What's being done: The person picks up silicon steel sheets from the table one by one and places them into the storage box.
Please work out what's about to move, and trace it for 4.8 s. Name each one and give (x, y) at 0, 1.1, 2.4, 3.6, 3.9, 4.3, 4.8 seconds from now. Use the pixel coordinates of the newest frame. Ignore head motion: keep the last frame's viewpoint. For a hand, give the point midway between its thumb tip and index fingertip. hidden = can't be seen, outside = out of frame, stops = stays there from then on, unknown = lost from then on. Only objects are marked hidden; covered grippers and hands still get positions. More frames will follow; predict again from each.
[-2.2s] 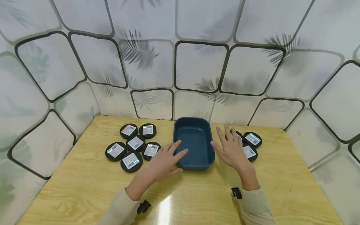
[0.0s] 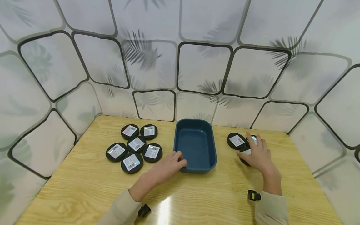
right hand: (242, 142) (251, 149) (247, 151) stops

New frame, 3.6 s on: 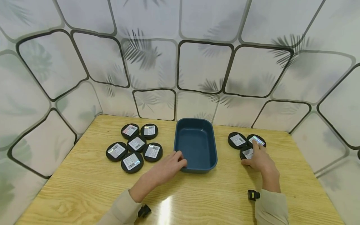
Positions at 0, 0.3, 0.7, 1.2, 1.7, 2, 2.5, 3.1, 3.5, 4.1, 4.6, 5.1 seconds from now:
black round disc with white label: (248, 154) (248, 155) (248, 155) (248, 156) (248, 156) (248, 157) (249, 155) (248, 153) (248, 152) (246, 149) (243, 145) (240, 144)
right hand: (248, 150) (247, 150) (246, 151) (246, 151) (247, 151) (245, 153) (245, 154) (246, 151) (244, 150) (243, 147) (239, 144) (236, 141)

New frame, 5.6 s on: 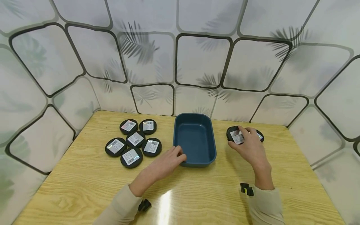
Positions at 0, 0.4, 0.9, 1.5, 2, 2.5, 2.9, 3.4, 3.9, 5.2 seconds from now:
black round disc with white label: (237, 137) (234, 136) (227, 135) (217, 136) (210, 139) (203, 141) (198, 138) (193, 135) (190, 131) (187, 128)
right hand: (234, 134) (231, 134) (224, 134) (214, 135) (206, 138) (199, 140) (194, 138) (189, 136) (186, 131) (183, 128)

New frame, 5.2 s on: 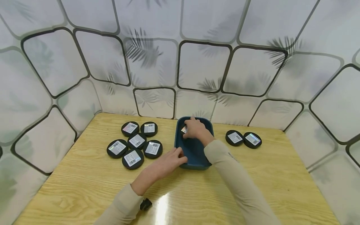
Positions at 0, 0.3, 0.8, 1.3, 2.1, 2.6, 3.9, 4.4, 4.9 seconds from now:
right hand: (184, 130) (183, 130) (183, 130) (184, 130) (184, 130) (184, 127) (193, 124) (210, 130) unknown

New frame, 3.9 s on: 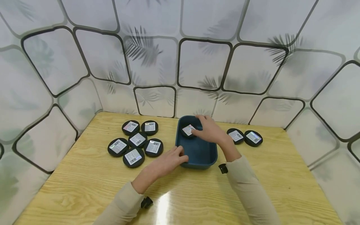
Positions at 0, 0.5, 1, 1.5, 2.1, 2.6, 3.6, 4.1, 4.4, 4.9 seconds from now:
right hand: (194, 123) (210, 128) unknown

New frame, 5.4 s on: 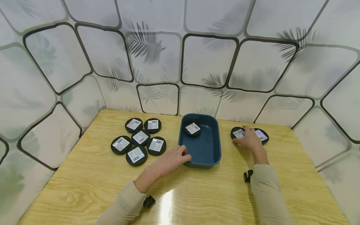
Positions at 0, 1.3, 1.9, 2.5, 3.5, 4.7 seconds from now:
black round disc with white label: (239, 134) (239, 136) (238, 141) (239, 144) stops
right hand: (238, 132) (239, 136) (239, 142) (239, 146) (238, 148) (237, 150)

